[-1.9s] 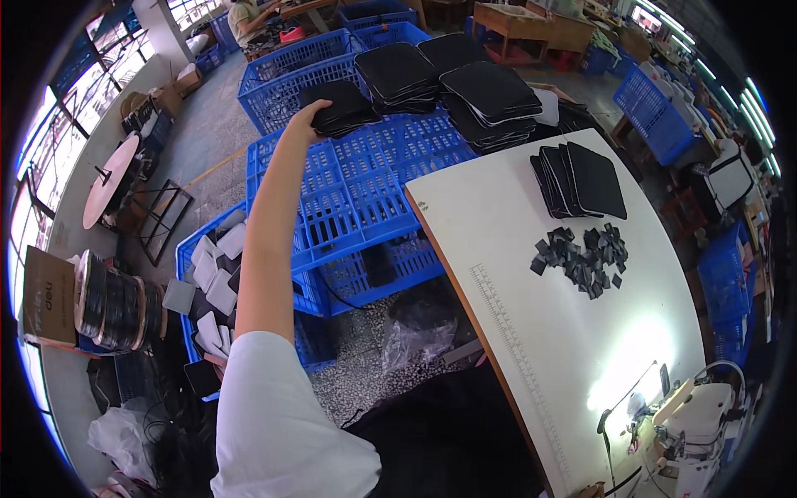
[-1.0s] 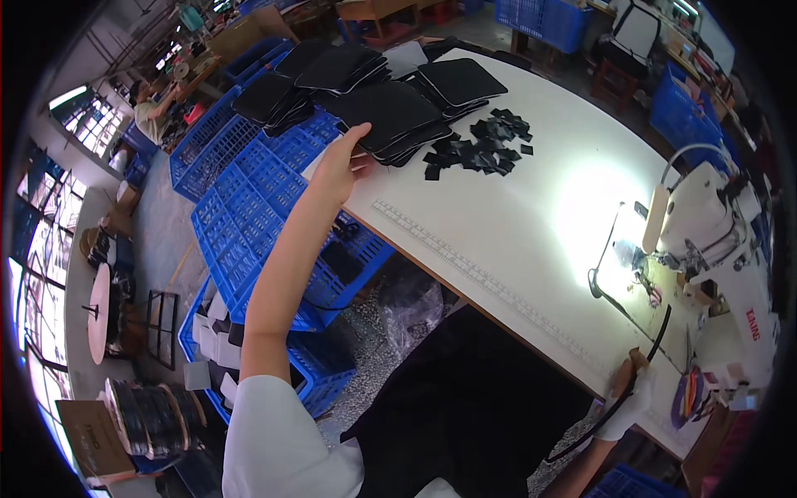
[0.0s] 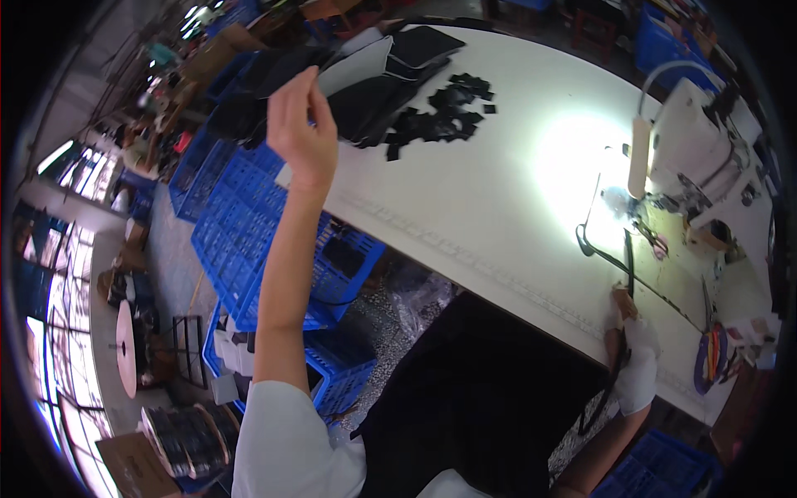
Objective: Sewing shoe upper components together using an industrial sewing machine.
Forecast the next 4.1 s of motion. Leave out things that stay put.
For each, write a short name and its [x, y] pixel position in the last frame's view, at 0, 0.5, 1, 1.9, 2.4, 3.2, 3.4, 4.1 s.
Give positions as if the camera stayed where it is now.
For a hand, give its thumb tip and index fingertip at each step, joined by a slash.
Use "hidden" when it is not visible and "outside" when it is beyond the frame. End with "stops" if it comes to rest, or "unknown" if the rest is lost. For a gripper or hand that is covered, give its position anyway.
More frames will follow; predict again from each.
black rounded fabric panel: [355, 65] [559, 191] [564, 220] [593, 200] [592, 197] [601, 172] stops
long black piping strip: [626, 317] [623, 301] [619, 314] [606, 310] [596, 306] [601, 285] [604, 288] [680, 278]
left hand: [319, 85]/[320, 67] [563, 259]/[580, 250] [555, 251]/[575, 234] [594, 240]/[616, 230] [595, 237]/[618, 232] [611, 204]/[617, 200] [608, 195]/[615, 191] [605, 175]/[620, 207]
right hand: [619, 337]/[620, 301] [609, 315]/[615, 278] [604, 332]/[620, 292] [612, 285]/[607, 268] [597, 298]/[605, 277] [596, 290]/[612, 261] [594, 293]/[609, 264] [650, 235]/[654, 222]

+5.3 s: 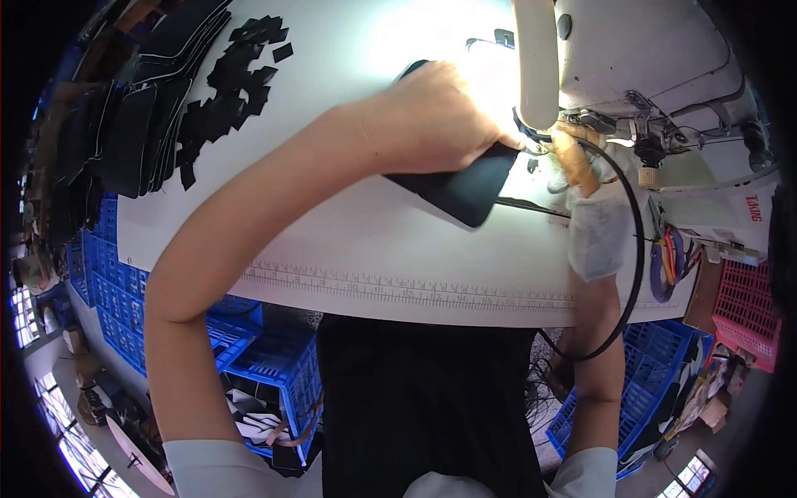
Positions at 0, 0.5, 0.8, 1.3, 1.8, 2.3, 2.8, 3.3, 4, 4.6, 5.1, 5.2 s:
black rounded fabric panel: [453, 142] [467, 165] [466, 160] [465, 151] [465, 103] [468, 84] [466, 83] [464, 78] [461, 139] [446, 128] stops
long black piping strip: [635, 212] [615, 229] [567, 254] [521, 254] [521, 239] [532, 241] [632, 215] [619, 208] [634, 209] [564, 235] stops
left hand: [470, 135]/[495, 140] [503, 157]/[537, 146] [493, 166]/[506, 155] [486, 211]/[512, 193] [463, 143]/[482, 130] [485, 101]/[498, 104] [477, 85]/[517, 127] [475, 81]/[516, 113] [487, 139]/[510, 140] [467, 140]/[506, 137] [459, 137]/[499, 140] [462, 143]/[503, 145]
right hand: [561, 157]/[570, 133] [549, 165]/[550, 133] [537, 221]/[553, 178] [510, 243]/[516, 189] [514, 228]/[519, 191] [515, 213]/[515, 188] [573, 157]/[574, 137] [568, 155]/[568, 143] [568, 147]/[566, 124] [722, 243]/[729, 232] [690, 245]/[699, 236] [586, 223]/[594, 197]

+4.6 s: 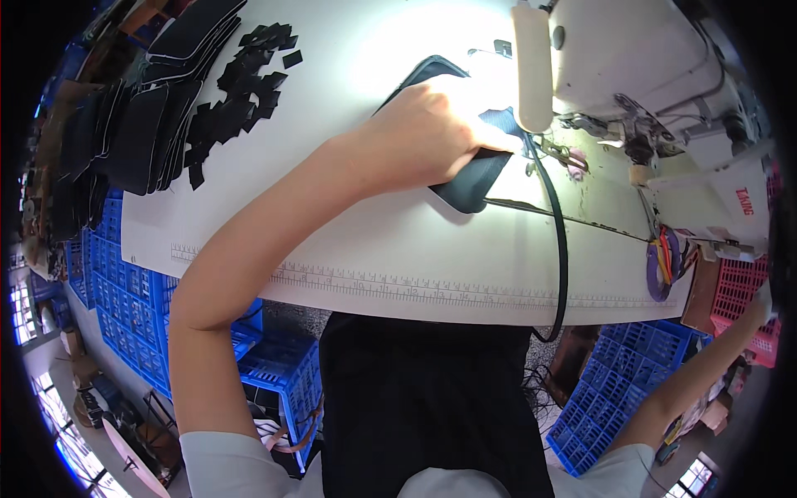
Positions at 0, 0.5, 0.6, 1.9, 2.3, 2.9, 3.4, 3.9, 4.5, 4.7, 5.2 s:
black rounded fabric panel: [448, 134] [448, 132] [445, 134] [463, 97] [470, 112] [469, 106] [466, 86] [470, 88] [457, 104] [458, 109] [458, 143]
long black piping strip: [559, 224] [559, 224] [559, 224] [541, 240] [639, 263] [508, 257] [531, 244] [618, 220] [612, 216] [613, 215] [626, 208]
left hand: [468, 146]/[505, 143] [461, 143]/[498, 146] [463, 149]/[502, 151] [486, 108]/[519, 110] [467, 137]/[501, 141] [475, 136]/[501, 138] [490, 110]/[507, 113] [474, 94]/[508, 124] [483, 114]/[513, 138] [492, 122]/[520, 140] [481, 143]/[508, 149]
right hand: [718, 241]/[723, 230] [685, 245]/[694, 235] [583, 225]/[590, 199] [518, 213]/[525, 185] [556, 228]/[562, 203] [496, 253]/[500, 220] [508, 233]/[520, 191] [561, 160]/[556, 141] [559, 148]/[558, 132] [555, 151]/[552, 134] [564, 156]/[561, 135]

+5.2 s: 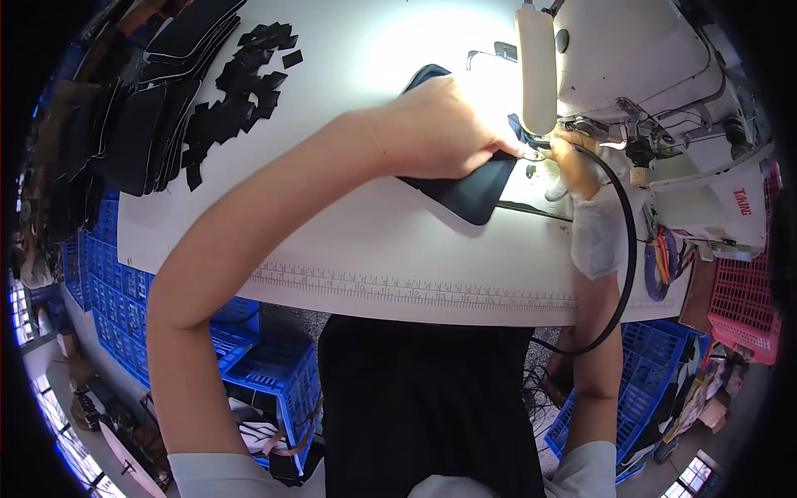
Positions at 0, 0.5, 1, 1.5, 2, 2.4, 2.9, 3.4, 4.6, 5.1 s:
black rounded fabric panel: [458, 144] [462, 165] [466, 154] [466, 120] [469, 83] [471, 84] [467, 83] [456, 101] [467, 175] [466, 158]
long black piping strip: [625, 209] [634, 223] [523, 265] [501, 260] [505, 244] [591, 229] [608, 213] [619, 207] [628, 218] [509, 268]
left hand: [481, 144]/[508, 150] [502, 175]/[520, 167] [489, 211]/[509, 194] [472, 168]/[496, 157] [475, 115]/[490, 106] [490, 90]/[505, 104] [498, 99]/[519, 127] [489, 107]/[515, 128] [507, 173]/[524, 161] [483, 204]/[504, 192]
right hand: [563, 157]/[561, 137] [555, 166]/[552, 143] [520, 242]/[507, 209] [505, 229]/[504, 209] [511, 235]/[511, 202] [546, 181]/[549, 160] [564, 157]/[563, 151] [566, 151]/[556, 143] [555, 156]/[550, 138] [514, 258]/[510, 244]

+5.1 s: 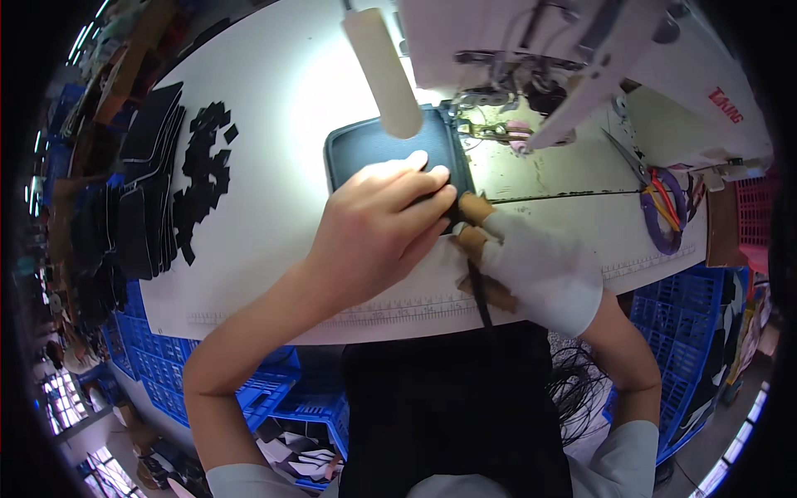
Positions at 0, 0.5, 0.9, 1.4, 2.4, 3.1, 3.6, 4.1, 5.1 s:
black rounded fabric panel: [398, 172] [392, 134] [382, 106] [375, 108] [370, 145] [397, 198] [359, 181] [371, 142] [381, 103]
long black piping strip: [473, 268] [470, 254] [469, 248] [539, 193] [561, 171] [547, 182] [482, 223] [482, 223] [536, 217]
left hand: [431, 211]/[448, 192] [404, 170]/[424, 148] [399, 134]/[416, 118] [393, 103]/[434, 114] [406, 133]/[444, 135] [426, 186]/[449, 176] [423, 186]/[427, 182] [415, 152]/[428, 130] [423, 116]/[434, 105]
right hand: [474, 256]/[470, 242] [469, 223]/[472, 201] [475, 237]/[468, 199] [507, 133]/[503, 119] [515, 129]/[508, 112] [492, 150]/[489, 125] [680, 193]/[674, 154] [737, 163]/[738, 162] [482, 165]/[474, 147]

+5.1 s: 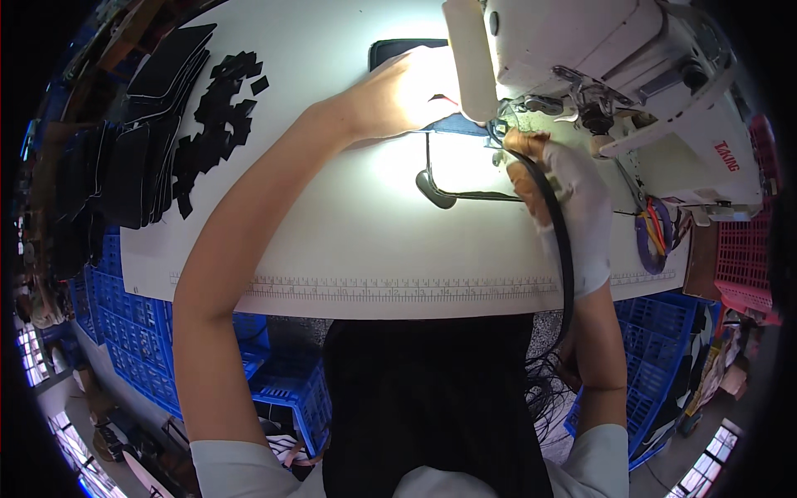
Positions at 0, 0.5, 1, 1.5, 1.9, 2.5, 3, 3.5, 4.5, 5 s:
black rounded fabric panel: [430, 87] [420, 95] [419, 124] [421, 152] [436, 167] [430, 153] stops
long black piping strip: [557, 218] [576, 197] [578, 194] [584, 198] [570, 206] [489, 241] [493, 275] [458, 271] [506, 238] [462, 250]
scissors with colorful wrapped handles: [650, 224] [650, 224] [650, 224] [650, 224] [650, 224] [650, 224] [650, 224] [650, 224] [644, 217] [613, 230]
left hand: [463, 109]/[472, 101] [451, 103]/[479, 121] [460, 131]/[476, 125] [457, 146]/[473, 146] [461, 166]/[483, 154] [454, 175]/[476, 158] [493, 239]/[507, 259] [475, 212]/[480, 221] [378, 107]/[371, 98] [475, 182]/[467, 166]
right hand: [518, 164]/[510, 147] [522, 139]/[523, 123] [520, 145]/[522, 127] [518, 146]/[517, 129] [509, 150]/[506, 133] [494, 223]/[499, 186] [554, 356]/[538, 340] [659, 260]/[662, 246] [655, 245]/[662, 228] [612, 252]/[615, 240]

